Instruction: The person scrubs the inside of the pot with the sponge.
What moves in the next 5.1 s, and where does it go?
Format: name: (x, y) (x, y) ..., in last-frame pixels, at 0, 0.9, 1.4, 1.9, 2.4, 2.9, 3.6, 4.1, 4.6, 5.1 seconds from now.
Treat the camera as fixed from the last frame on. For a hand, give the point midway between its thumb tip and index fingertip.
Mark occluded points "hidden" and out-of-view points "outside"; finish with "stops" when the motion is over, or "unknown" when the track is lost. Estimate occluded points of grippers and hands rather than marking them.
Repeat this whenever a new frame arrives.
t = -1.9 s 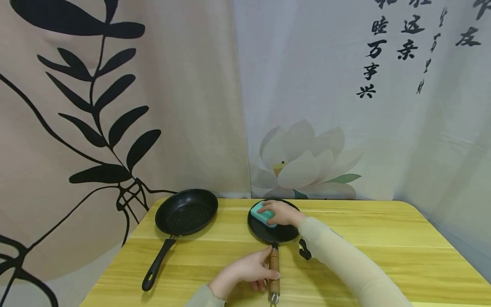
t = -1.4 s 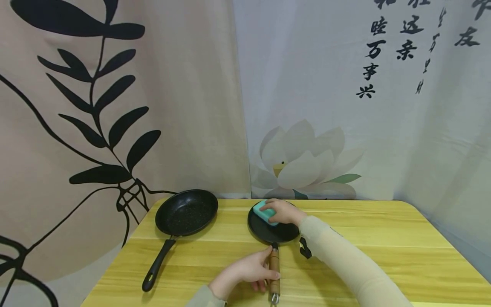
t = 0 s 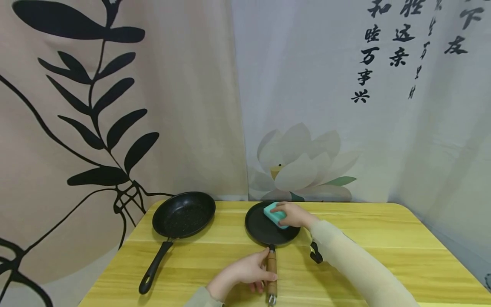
teal sponge: (275, 215) (274, 218) (270, 221) (267, 222) (268, 221) (278, 214) (291, 210) (289, 211) (289, 213) (298, 214)
flat black pan with wooden handle: (272, 227) (272, 226) (272, 227) (272, 226) (272, 226) (272, 226) (273, 226) (274, 225) (274, 226) (284, 226)
left hand: (268, 260) (268, 261) (268, 261) (269, 261) (268, 261) (269, 261) (269, 261) (268, 260) (270, 260) (280, 262)
right hand: (270, 217) (268, 221) (263, 225) (261, 227) (263, 224) (273, 212) (291, 206) (289, 207) (288, 208) (297, 210)

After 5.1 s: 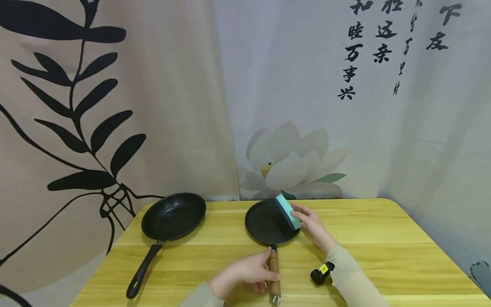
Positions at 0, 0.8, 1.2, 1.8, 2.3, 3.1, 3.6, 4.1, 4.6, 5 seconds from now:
teal sponge: (288, 212) (312, 212) (320, 208) (324, 205) (322, 206) (274, 198) (249, 201) (224, 204) (208, 211) (203, 214)
flat black pan with wooden handle: (272, 225) (297, 224) (304, 221) (309, 219) stops
left hand: (270, 261) (297, 260) (305, 255) (315, 259) (302, 245) (221, 230) (176, 219) (142, 235) (145, 248) (148, 254)
right hand: (287, 208) (311, 207) (319, 204) (325, 202) (321, 201) (272, 195) (245, 198) (221, 202) (204, 211) (199, 216)

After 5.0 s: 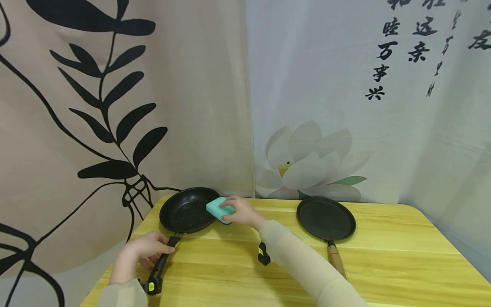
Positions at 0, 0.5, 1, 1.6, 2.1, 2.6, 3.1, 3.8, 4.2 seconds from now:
teal sponge: (220, 210) (223, 211) (240, 212) (260, 215) (279, 218) (287, 219) (284, 219) (282, 221) (279, 222)
deep black frying pan with black handle: (190, 211) (193, 212) (210, 212) (232, 215) (253, 218) (260, 219) stops
left hand: (167, 246) (171, 250) (191, 250) (216, 256) (243, 263) (253, 263) (253, 263) (252, 256) (255, 256)
right hand: (216, 212) (219, 214) (236, 214) (256, 219) (276, 221) (284, 221) (280, 222) (278, 223) (276, 222)

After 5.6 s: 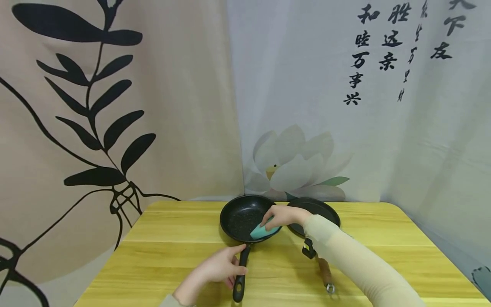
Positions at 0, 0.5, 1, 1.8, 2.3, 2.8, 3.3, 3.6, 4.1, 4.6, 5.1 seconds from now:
teal sponge: (265, 229) (262, 231) (259, 233) (251, 232) (244, 231) (240, 229) (237, 226) (235, 225) (233, 222) stops
right hand: (258, 229) (253, 230) (249, 231) (240, 228) (233, 226) (230, 224) (228, 220) (227, 218) (226, 215) stops

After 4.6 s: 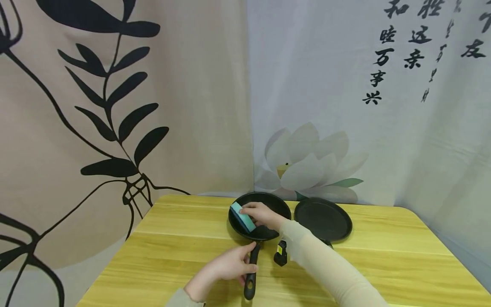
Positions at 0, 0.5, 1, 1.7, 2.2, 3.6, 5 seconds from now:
teal sponge: (243, 217) (243, 216) (245, 213) (251, 210) (257, 210) (271, 212) (280, 218)
right hand: (235, 209) (233, 210) (235, 209) (244, 210) (250, 212) (263, 213) (269, 218)

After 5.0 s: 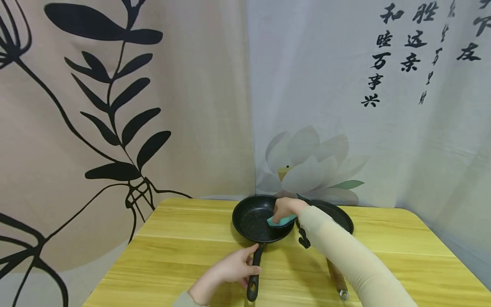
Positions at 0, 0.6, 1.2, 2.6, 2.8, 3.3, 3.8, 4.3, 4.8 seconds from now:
teal sponge: (281, 220) (283, 222) (283, 225) (279, 229) (278, 229) (272, 230) (264, 230) (258, 229) (253, 227)
right hand: (270, 220) (273, 222) (276, 223) (266, 232) (263, 232) (255, 232) (248, 228) (243, 222) (241, 217)

